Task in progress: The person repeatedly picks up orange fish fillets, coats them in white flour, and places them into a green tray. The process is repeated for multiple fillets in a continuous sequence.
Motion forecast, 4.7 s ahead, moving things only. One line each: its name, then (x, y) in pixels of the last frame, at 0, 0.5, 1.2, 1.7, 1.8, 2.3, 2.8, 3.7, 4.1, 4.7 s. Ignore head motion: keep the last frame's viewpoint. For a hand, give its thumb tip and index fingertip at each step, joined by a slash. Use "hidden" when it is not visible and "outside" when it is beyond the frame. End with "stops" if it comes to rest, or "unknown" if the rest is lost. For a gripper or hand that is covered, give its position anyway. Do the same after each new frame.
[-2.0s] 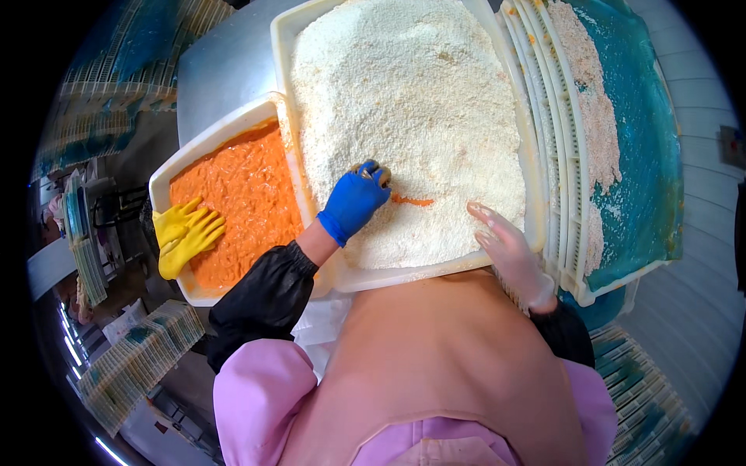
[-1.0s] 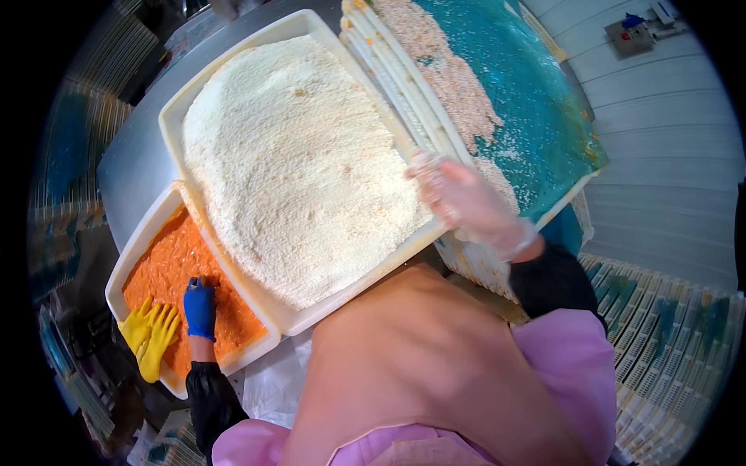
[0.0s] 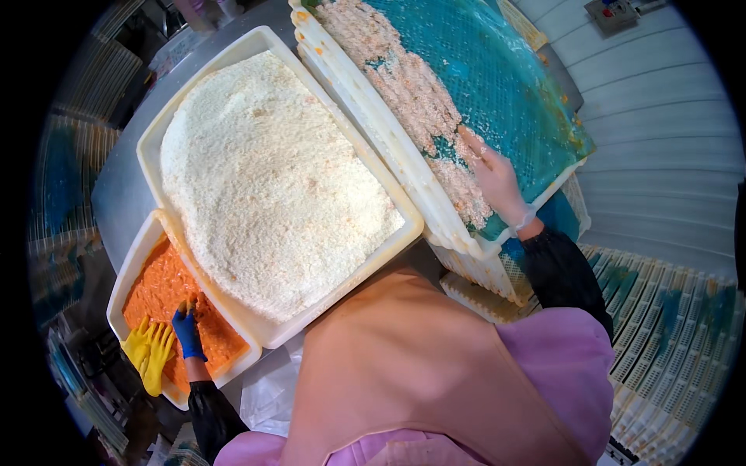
orange fish fillet strip: hidden hidden (192, 262) (287, 240) (287, 240) (287, 240) (287, 240) (287, 240) (359, 198) (489, 135)
left hand: (189, 305)/(188, 299) (188, 307)/(188, 302) (197, 272)/(195, 261) (206, 299)/(204, 292) (218, 313)/(215, 309) (198, 315)/(194, 312) (178, 295)/(179, 291) (248, 258)/(254, 235) (207, 313)/(202, 307) (198, 318)/(193, 310)
right hand: (472, 160)/(464, 134) (478, 174)/(467, 136) (483, 191)/(477, 144) (376, 253)/(352, 226) (367, 257)/(341, 236) (359, 259)/(335, 243) (366, 258)/(342, 243) (305, 227)/(304, 204) (280, 263)/(270, 245) (485, 153)/(486, 134)

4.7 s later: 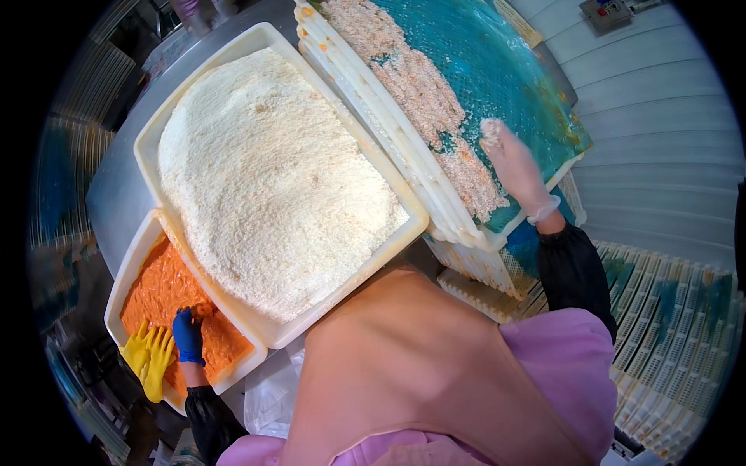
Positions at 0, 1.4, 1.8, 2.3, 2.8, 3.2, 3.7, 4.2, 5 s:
orange fish fillet strip: hidden (173, 293) (293, 239) (356, 155) (447, 76) hidden hidden hidden hidden
left hand: (198, 320)/(193, 312) (174, 294)/(170, 285) (243, 255)/(245, 250) (198, 310)/(194, 303) (186, 324)/(180, 315) (193, 320)/(186, 311) (175, 332)/(171, 328) (187, 331)/(181, 327) (236, 268)/(236, 255)
right hand: (488, 149)/(489, 131) (465, 205)/(463, 197) (310, 229)/(313, 202) (352, 157)/(349, 159) (461, 89)/(459, 73) (443, 61)/(435, 47) (438, 146)/(402, 116) (405, 203)/(370, 173) (382, 223)/(347, 202)

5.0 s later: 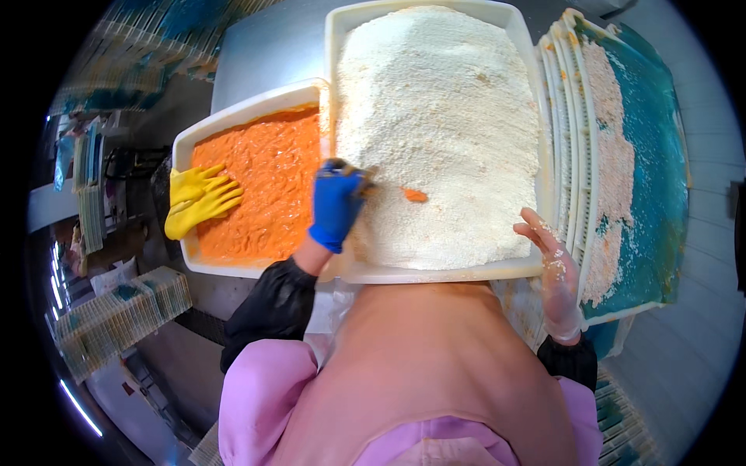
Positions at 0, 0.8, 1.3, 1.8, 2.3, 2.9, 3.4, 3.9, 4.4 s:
long orange fish fillet strip: hidden (273, 152) (418, 157) (529, 144) (611, 81) hidden hidden hidden hidden
orange fish fillet strip: hidden hidden hidden hidden hidden hidden (242, 191) (442, 212) hidden
left hand: (362, 187)/(371, 176) (263, 164)/(269, 151) (372, 140)/(390, 128) (284, 241)/(282, 232) (270, 233)/(268, 225) (259, 215)/(257, 202) (248, 194)/(247, 185) (426, 202)/(425, 199) (352, 194)/(363, 179)
right hand: (558, 260)/(530, 218) (533, 255)/(506, 217) (457, 186)/(471, 164) (527, 139)/(518, 145) (617, 84)/(619, 81) (635, 84)/(624, 72) (638, 218)/(610, 166) (529, 252)/(506, 223) (406, 216)/(412, 180)

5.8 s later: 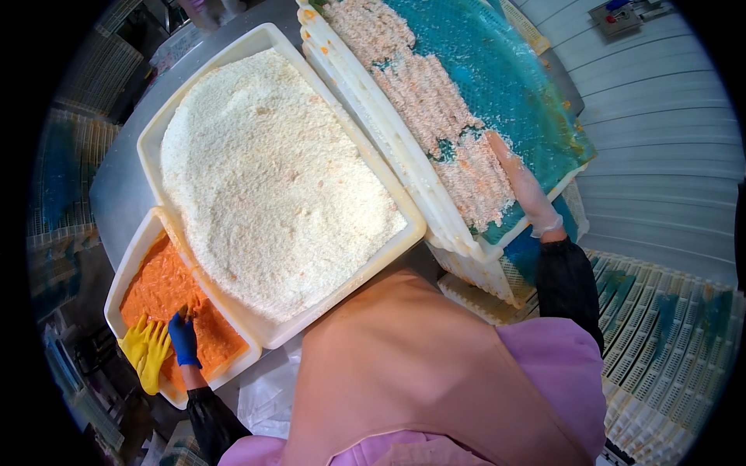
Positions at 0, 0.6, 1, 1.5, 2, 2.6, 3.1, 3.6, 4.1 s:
small orange fish piece: hidden (282, 245) (282, 245) (282, 245) (282, 245) (282, 245) (282, 245) (260, 248) (289, 246)
left hand: (188, 316)/(185, 306) (268, 252)/(267, 244) (230, 316)/(221, 309) (190, 323)/(186, 316) (193, 338)/(188, 324) (188, 327)/(182, 320) (273, 250)/(274, 240) (229, 262)/(227, 253) (195, 326)/(190, 316)
right hand: (510, 158)/(495, 140) (431, 232)/(398, 193) (369, 251)/(344, 226) (354, 254)/(334, 230) (358, 262)/(338, 240) (375, 258)/(348, 240) (365, 260)/(341, 251) (268, 250)/(264, 218) (286, 257)/(285, 249)

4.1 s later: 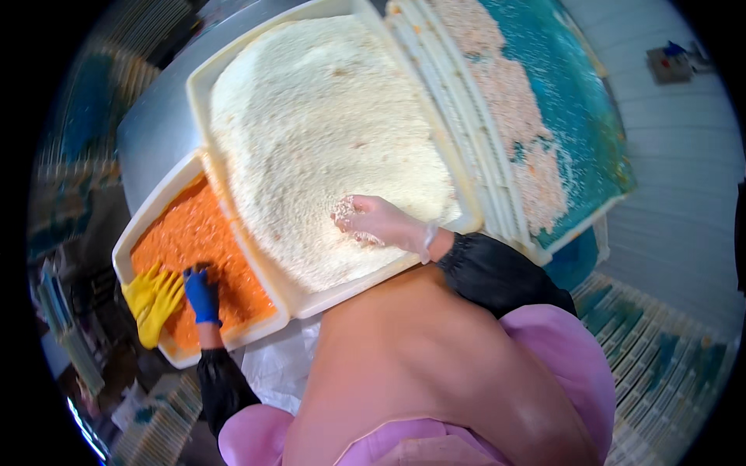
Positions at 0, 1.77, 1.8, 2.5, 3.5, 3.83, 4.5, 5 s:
long orange fish fillet strip: hidden (331, 208) (325, 206) (579, 134) hidden hidden hidden hidden
orange fish fillet strip: hidden hidden hidden hidden (175, 273) (310, 196) (376, 187) (572, 157)
left hand: (211, 282)/(207, 272) (291, 208)/(293, 202) (282, 212)/(284, 205) (207, 290)/(204, 280) (177, 277)/(173, 268) (289, 224)/(290, 207) (233, 262)/(225, 257) (235, 266)/(236, 261)
right hand: (341, 225)/(337, 216) (363, 204)/(370, 174) (350, 210)/(357, 179) (572, 146)/(562, 133) (584, 173)/(563, 146) (438, 224)/(423, 194) (374, 192)/(373, 187) (579, 166)/(577, 154)

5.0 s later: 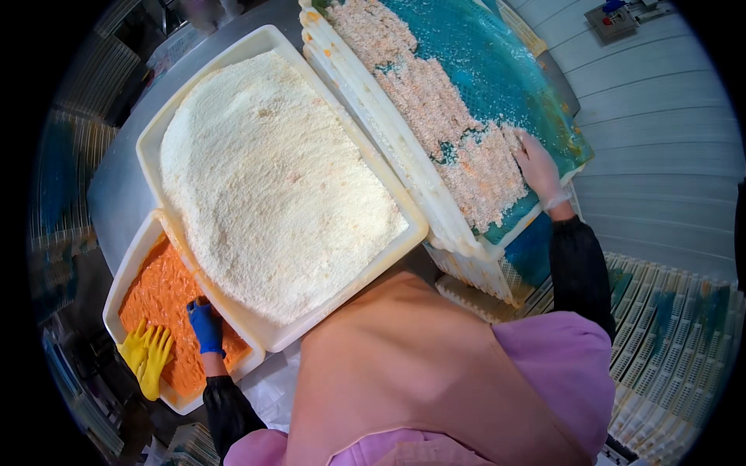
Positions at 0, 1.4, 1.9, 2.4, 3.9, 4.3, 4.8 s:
orange fish fillet strip: hidden (184, 301) (279, 264) (279, 264) (312, 212) (458, 51) (447, 70)
left hand: (214, 312)/(213, 307) (191, 296)/(188, 286) (201, 305)/(197, 297) (185, 317)/(181, 310) (209, 335)/(208, 332) (213, 337)/(214, 334) (221, 345)/(217, 340)
right hand: (522, 148)/(519, 136) (443, 224)/(428, 199) (393, 258)/(368, 242) (385, 264)/(359, 250) (310, 219)/(307, 222) (458, 60)/(458, 61) (455, 58)/(442, 49)

